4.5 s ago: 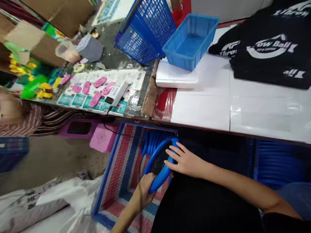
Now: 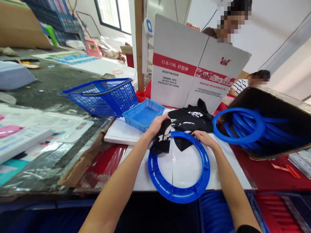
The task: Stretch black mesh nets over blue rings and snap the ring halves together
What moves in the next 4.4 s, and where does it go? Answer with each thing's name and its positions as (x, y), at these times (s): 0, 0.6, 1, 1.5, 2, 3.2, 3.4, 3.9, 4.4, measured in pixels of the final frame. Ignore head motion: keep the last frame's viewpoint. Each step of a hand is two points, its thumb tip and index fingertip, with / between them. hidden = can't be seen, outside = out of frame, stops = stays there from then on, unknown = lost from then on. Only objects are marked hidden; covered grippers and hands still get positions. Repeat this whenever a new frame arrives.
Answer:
black mesh net with white logo: (163, 136) (161, 149) (185, 140) (176, 149) (186, 148) (187, 167) (200, 155) (180, 165) (182, 161)
left hand: (170, 113)/(168, 122) (177, 134)/(175, 134) (186, 119)/(183, 122) (187, 137)/(183, 138) (183, 125)/(184, 137) (192, 148)/(190, 149) (190, 148)/(187, 148) (189, 147)/(187, 148) (189, 139)/(187, 141)
right hand: (192, 133)/(190, 135) (200, 129)/(199, 129) (193, 138)/(187, 132) (201, 132)/(197, 131) (201, 131)/(198, 132) (191, 146)/(189, 143) (208, 137)/(207, 137) (190, 147)/(188, 147) (192, 143)/(193, 144)

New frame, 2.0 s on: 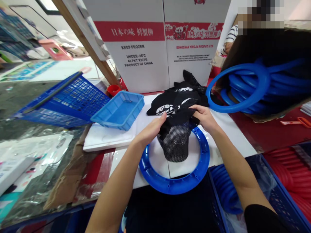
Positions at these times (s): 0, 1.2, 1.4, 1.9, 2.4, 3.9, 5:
blue plastic ring half: (174, 156) (174, 156) (174, 156) (174, 156) (175, 155) (183, 168) (181, 172)
black mesh net with white logo: (176, 134) (180, 154) (191, 139) (173, 154) (178, 146) (178, 150) (177, 150)
left hand: (166, 110)/(173, 122) (181, 133)/(182, 134) (177, 135)/(175, 135) (178, 132)/(178, 133) (182, 123)/(180, 125) (173, 131)/(173, 132) (170, 133)/(175, 132)
right hand: (187, 111)/(186, 112) (179, 131)/(179, 128) (194, 117)/(195, 117) (178, 133)/(179, 132) (186, 125)/(187, 126) (180, 129)/(182, 132) (183, 131)/(178, 133)

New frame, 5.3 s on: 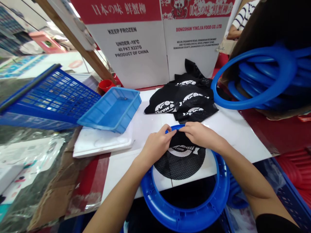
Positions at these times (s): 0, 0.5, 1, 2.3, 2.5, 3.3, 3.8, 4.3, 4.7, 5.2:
blue plastic ring half: (185, 177) (186, 178) (182, 164) (181, 161) (178, 154) (177, 151) (178, 151) (177, 151) (177, 153) (185, 188)
black mesh net with white logo: (180, 154) (180, 155) (178, 149) (178, 154) (174, 147) (174, 150) (175, 150) (175, 150) (176, 151) (187, 183)
left hand: (169, 135)/(175, 133) (165, 137)/(174, 133) (170, 131)/(171, 127) (190, 178)/(193, 176) (191, 171)/(190, 169) (183, 182)/(189, 183) (182, 182)/(188, 183) (183, 182)/(188, 183) (170, 165)/(169, 156) (172, 218)/(168, 208)
right hand: (186, 131)/(179, 134) (187, 132)/(181, 135) (183, 124)/(177, 126) (203, 173)/(197, 174) (194, 167)/(192, 171) (198, 177)/(193, 185) (198, 177)/(192, 185) (197, 176)/(193, 183) (206, 168)/(199, 171) (195, 152)/(195, 153)

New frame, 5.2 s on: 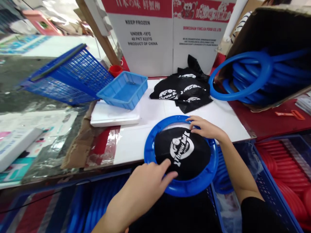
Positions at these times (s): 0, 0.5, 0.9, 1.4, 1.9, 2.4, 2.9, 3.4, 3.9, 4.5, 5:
blue plastic ring half: (181, 155) (181, 157) (179, 155) (178, 153) (177, 154) (174, 138) (173, 134) (177, 135) (179, 131) (181, 132) (182, 149)
black mesh net with white logo: (182, 152) (180, 150) (178, 141) (177, 139) (176, 140) (173, 133) (173, 128) (177, 132) (179, 129) (181, 129) (181, 144)
left hand: (170, 171)/(166, 168) (176, 123)/(176, 123) (177, 124)/(175, 124) (172, 119)/(171, 121) (171, 118)/(170, 120) (162, 108)/(162, 110) (181, 147)/(182, 146) (184, 154)/(189, 153) (187, 155)/(189, 156) (185, 157)/(185, 161) (175, 133)/(173, 124)
right hand: (190, 132)/(190, 133) (180, 124)/(181, 123) (178, 119)/(178, 121) (179, 117)/(173, 120) (178, 117)/(172, 120) (183, 117)/(178, 113) (182, 117)/(179, 111) (193, 149)/(187, 151) (194, 152)/(191, 157) (194, 154)/(191, 159) (183, 151)/(184, 153)

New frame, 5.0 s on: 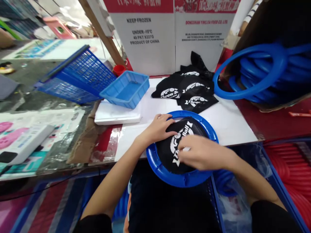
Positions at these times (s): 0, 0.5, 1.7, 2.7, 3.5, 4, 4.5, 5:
left hand: (176, 132)/(174, 123) (168, 125)/(165, 126) (166, 115)/(164, 119) (172, 122)/(172, 120) (170, 116)/(170, 118) (170, 115)/(169, 118) (170, 115)/(168, 118) (174, 114)/(175, 116)
right hand: (182, 151)/(182, 153) (181, 126)/(183, 124) (186, 113)/(188, 116) (183, 122)/(176, 118) (181, 114)/(181, 116) stops

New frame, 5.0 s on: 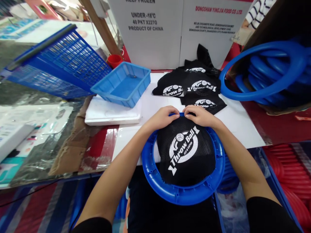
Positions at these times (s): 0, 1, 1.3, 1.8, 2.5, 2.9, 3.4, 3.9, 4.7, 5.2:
blue plastic ring half: (183, 158) (184, 158) (178, 148) (182, 144) (183, 150) (181, 155) (176, 154) stops
black mesh net with white logo: (186, 150) (186, 150) (179, 141) (180, 139) (181, 144) (179, 148) (175, 146) stops
left hand: (179, 115)/(180, 117) (178, 115)/(179, 118) (162, 110)/(163, 113) (162, 117)/(158, 122) (172, 119)/(170, 118) (175, 124)/(172, 123) (171, 117)/(168, 118) (170, 115)/(169, 112) (177, 117)/(175, 118) (177, 115)/(175, 113)
right hand: (186, 116)/(185, 118) (186, 117)/(186, 119) (197, 113)/(200, 116) (191, 126)/(191, 123) (189, 116)/(192, 117) (188, 116)/(189, 118) (186, 114)/(188, 117) stops

